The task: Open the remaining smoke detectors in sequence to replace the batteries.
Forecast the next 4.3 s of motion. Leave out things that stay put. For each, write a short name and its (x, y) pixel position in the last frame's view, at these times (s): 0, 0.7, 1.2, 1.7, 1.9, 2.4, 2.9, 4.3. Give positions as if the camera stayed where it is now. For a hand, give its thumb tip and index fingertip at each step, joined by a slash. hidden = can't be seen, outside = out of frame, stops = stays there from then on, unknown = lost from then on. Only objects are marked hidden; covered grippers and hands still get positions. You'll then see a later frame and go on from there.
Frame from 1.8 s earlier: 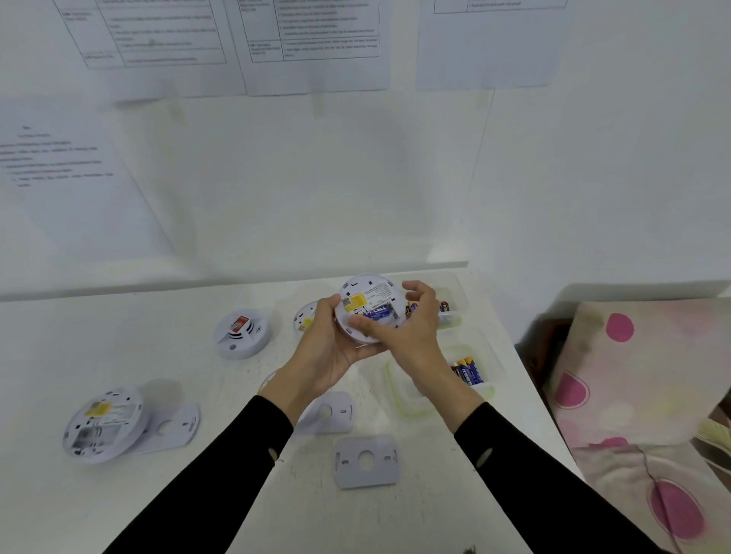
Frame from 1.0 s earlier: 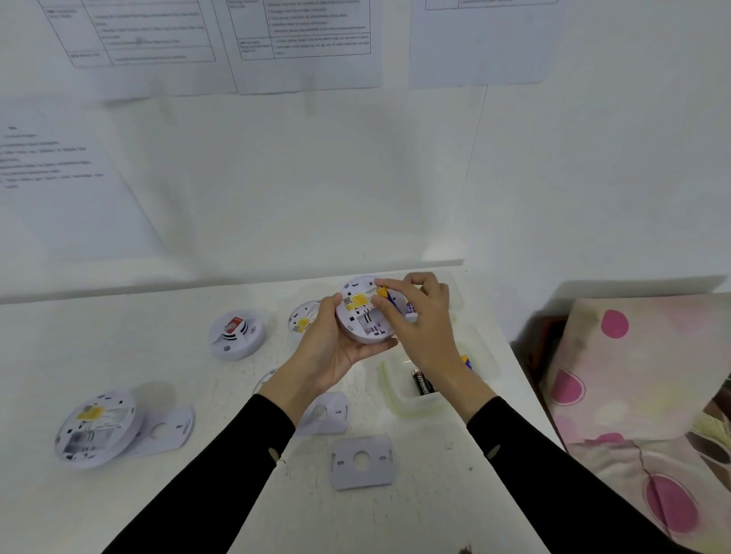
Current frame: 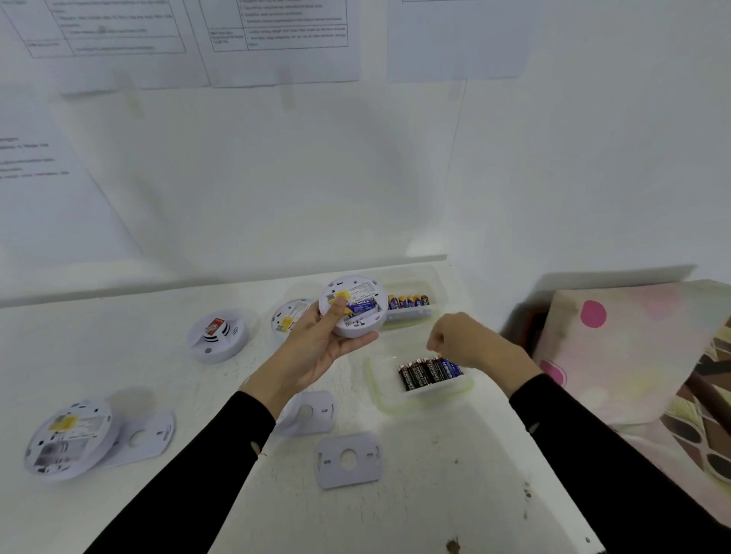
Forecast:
white round smoke detector: (353, 305) (351, 302) (350, 295) (354, 307) (355, 309) (320, 308) (297, 331) (158, 287)
white mounting plate: (348, 459) (348, 459) (348, 459) (348, 459) (348, 459) (348, 459) (333, 430) (158, 285)
blue and yellow AA battery: (361, 307) (358, 308) (359, 298) (358, 313) (359, 317) (328, 313) (305, 336) hidden
blue and yellow AA battery: (447, 367) (404, 295) (362, 307) (363, 323) (363, 326) (327, 328) (304, 355) hidden
left hand: (344, 296)/(358, 295) (341, 295)/(343, 285) (351, 286)/(347, 274) (362, 322)/(350, 287) (361, 325)/(349, 289) (327, 311)/(325, 294) (260, 319)/(297, 316) (118, 266)/(171, 256)
right hand: (450, 342)/(442, 359) (409, 293)/(417, 286) (379, 301)/(376, 300) (374, 317)/(370, 301) (371, 326)/(370, 303) (335, 435)/(340, 425) (331, 457)/(329, 417) (142, 305)/(178, 258)

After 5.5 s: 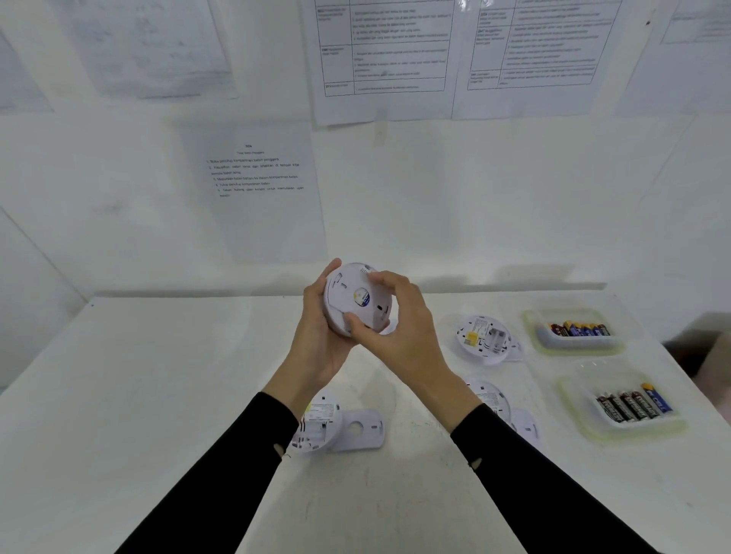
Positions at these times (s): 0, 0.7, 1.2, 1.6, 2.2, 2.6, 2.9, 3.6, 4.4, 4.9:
white round smoke detector: (356, 299) (355, 292) (323, 328) (321, 337) stops
white round smoke detector: (316, 424) (316, 424) (316, 424) (316, 424) (316, 424) (316, 424) (315, 417) (482, 378) (556, 346) (574, 331)
white mounting plate: (358, 430) (358, 430) (358, 430) (358, 430) (359, 429) (358, 430) (362, 435) (536, 492) (574, 485) (574, 485)
black AA battery: (609, 409) (609, 409) (609, 409) (609, 409) (609, 409) (609, 409) (609, 409) (609, 409) (604, 402) (651, 307)
left hand: (330, 278)/(350, 267) (332, 270)/(347, 254) (347, 348)/(307, 306) (345, 351)/(303, 319) (314, 368)/(290, 327) (308, 355)/(285, 329) (334, 445)/(319, 377) (484, 363)/(507, 359) (544, 316)/(570, 312) (589, 311)/(586, 304)
right hand: (348, 317)/(371, 276) (343, 302)/(375, 273) (357, 380)/(353, 364) (357, 451)/(349, 398) (364, 447)/(353, 399) (365, 449)/(355, 399) (369, 456)/(356, 405) (545, 519)/(529, 465) (593, 405)/(590, 393) (663, 296)/(660, 297)

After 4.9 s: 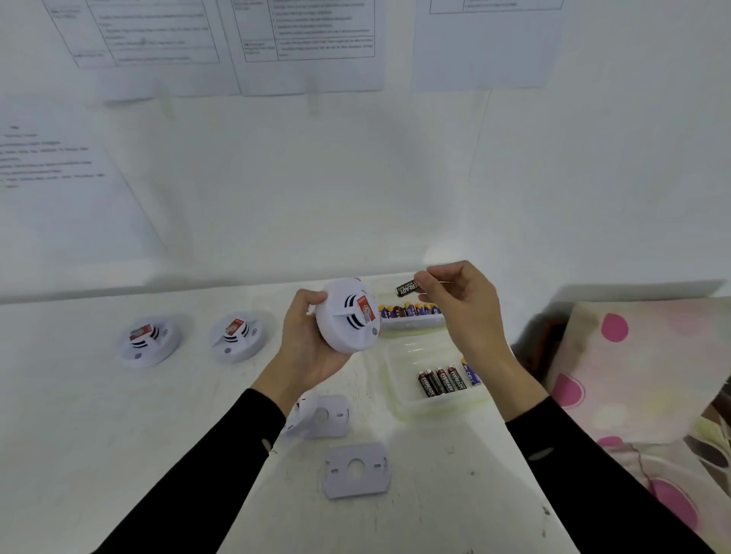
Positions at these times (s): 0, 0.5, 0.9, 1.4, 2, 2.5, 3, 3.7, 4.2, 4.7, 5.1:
white round smoke detector: (348, 315) (360, 311) (365, 303) (354, 294) (364, 296) (352, 295) (353, 300) (368, 309) (366, 310) (336, 323) (300, 343)
black AA battery: (409, 287) (413, 286) (386, 306) (365, 299) (375, 290) (361, 295) (363, 301) (379, 311) (376, 313) (346, 326) (307, 347)
black AA battery: (426, 385) (426, 385) (426, 385) (426, 385) (426, 385) (423, 384) (406, 288) (388, 314) (385, 318) (356, 329) (316, 351)
left hand: (341, 294)/(371, 287) (351, 285)/(350, 292) (350, 279)/(358, 278) (340, 276)/(343, 263) (347, 279)/(349, 266) (337, 282)/(339, 269) (340, 280)/(338, 266) (357, 288)/(355, 271) (354, 287)/(352, 271) (321, 305)/(322, 293) (283, 325)/(285, 321)
right hand: (420, 275)/(427, 275) (426, 272)/(429, 273) (395, 295)/(399, 293) (370, 315)/(371, 310) (365, 310)/(391, 282) (409, 373)/(418, 371) (417, 279)/(420, 281) (392, 291)/(400, 293) (390, 297)/(408, 285) (354, 458)/(356, 440) (342, 501)/(333, 463)

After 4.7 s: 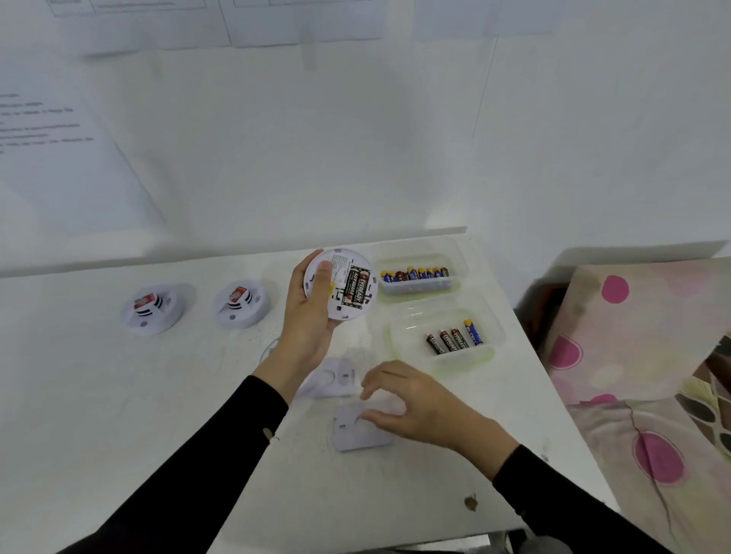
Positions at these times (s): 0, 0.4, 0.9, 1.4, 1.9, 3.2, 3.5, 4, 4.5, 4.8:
white round smoke detector: (340, 283) (305, 305) (185, 306) (119, 304) (116, 287) (151, 360) (161, 366) (155, 377) stops
white round smoke detector: (272, 354) (272, 354) (272, 354) (272, 354) (272, 354) (272, 354) (272, 354) (272, 354) (272, 354) (294, 364)
white mounting plate: (362, 425) (354, 424) (190, 325) (102, 306) (96, 286) hidden hidden hidden hidden hidden
black AA battery: (351, 286) (312, 308) (198, 289) hidden hidden hidden hidden hidden hidden hidden
black AA battery: (361, 288) (318, 311) (182, 292) hidden hidden hidden hidden hidden hidden hidden
left hand: (325, 265)/(325, 254) (288, 286)/(289, 283) (123, 288)/(185, 286) (57, 277)/(123, 275) (64, 269)/(116, 256) (155, 393)/(131, 330) (168, 399)/(139, 341) (151, 416)/(125, 358) (265, 379)/(250, 319) (300, 403)/(285, 328)
right hand: (362, 411)/(364, 394) (352, 450)/(342, 416) (171, 353)/(184, 310) (90, 331)/(89, 279) (88, 313)/(87, 259) (187, 351)/(175, 345) (183, 359)/(175, 359) (181, 345)/(173, 340) (310, 348)/(297, 330) (335, 400)/(333, 369)

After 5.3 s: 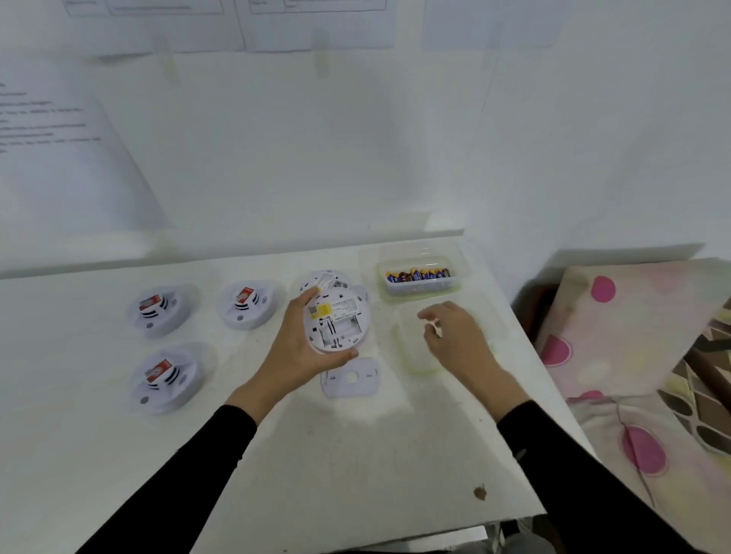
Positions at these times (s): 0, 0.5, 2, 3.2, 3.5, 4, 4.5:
white round smoke detector: (336, 320) (376, 295) (383, 259) (389, 263) (390, 265) (366, 262) (314, 281)
black AA battery: (437, 331) (433, 317) (389, 278) (393, 279) (395, 282) (373, 280) (323, 299)
black AA battery: (453, 341) (453, 341) (454, 339) (390, 270) (393, 272) (370, 270) (319, 288)
left hand: (356, 356)/(322, 290) (391, 334)/(359, 266) (401, 301)/(369, 226) (379, 263)/(371, 233) (376, 262)/(373, 234) (355, 255)/(352, 231) (262, 266)/(294, 251)
right hand: (430, 325)/(419, 316) (434, 303)/(436, 303) (435, 320)/(446, 325) (431, 250)/(412, 232) (423, 263)/(412, 245) (410, 285)/(404, 263) (336, 388)/(335, 354)

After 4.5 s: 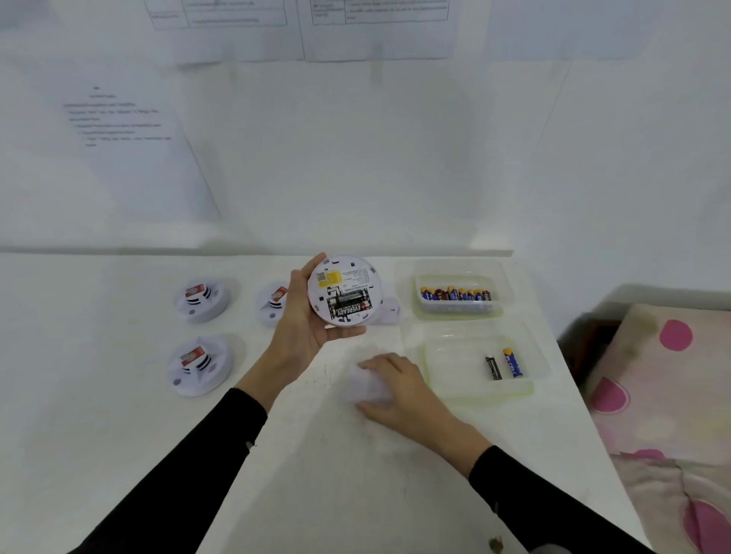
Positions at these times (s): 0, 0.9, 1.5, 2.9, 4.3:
white round smoke detector: (345, 290) (373, 283) (372, 278) (375, 285) (379, 278)
white mounting plate: (370, 385) (377, 285) (381, 276) stops
left hand: (296, 269)/(329, 258) (344, 270)/(357, 258) (352, 267)/(351, 246) (343, 258)/(369, 246) (354, 254)/(375, 240)
right hand: (355, 401)/(359, 365) (371, 293)/(369, 292) (369, 293)/(383, 262) (361, 298)/(387, 258) (363, 287)/(402, 276)

